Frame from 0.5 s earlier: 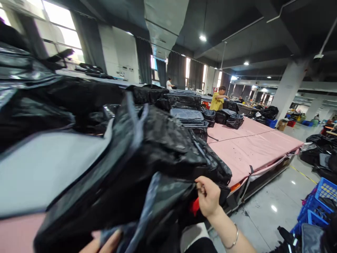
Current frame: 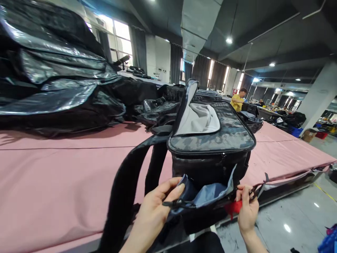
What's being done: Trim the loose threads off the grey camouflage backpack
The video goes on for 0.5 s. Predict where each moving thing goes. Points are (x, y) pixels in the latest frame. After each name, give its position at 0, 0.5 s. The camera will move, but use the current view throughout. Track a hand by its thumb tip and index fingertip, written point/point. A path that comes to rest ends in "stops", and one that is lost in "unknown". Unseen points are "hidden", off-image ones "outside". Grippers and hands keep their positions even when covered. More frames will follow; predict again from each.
grey camouflage backpack: (208, 162) (218, 164)
left hand: (184, 185)/(185, 181) (192, 186)/(192, 181)
right hand: (245, 188)/(239, 189) (219, 184)/(217, 178)

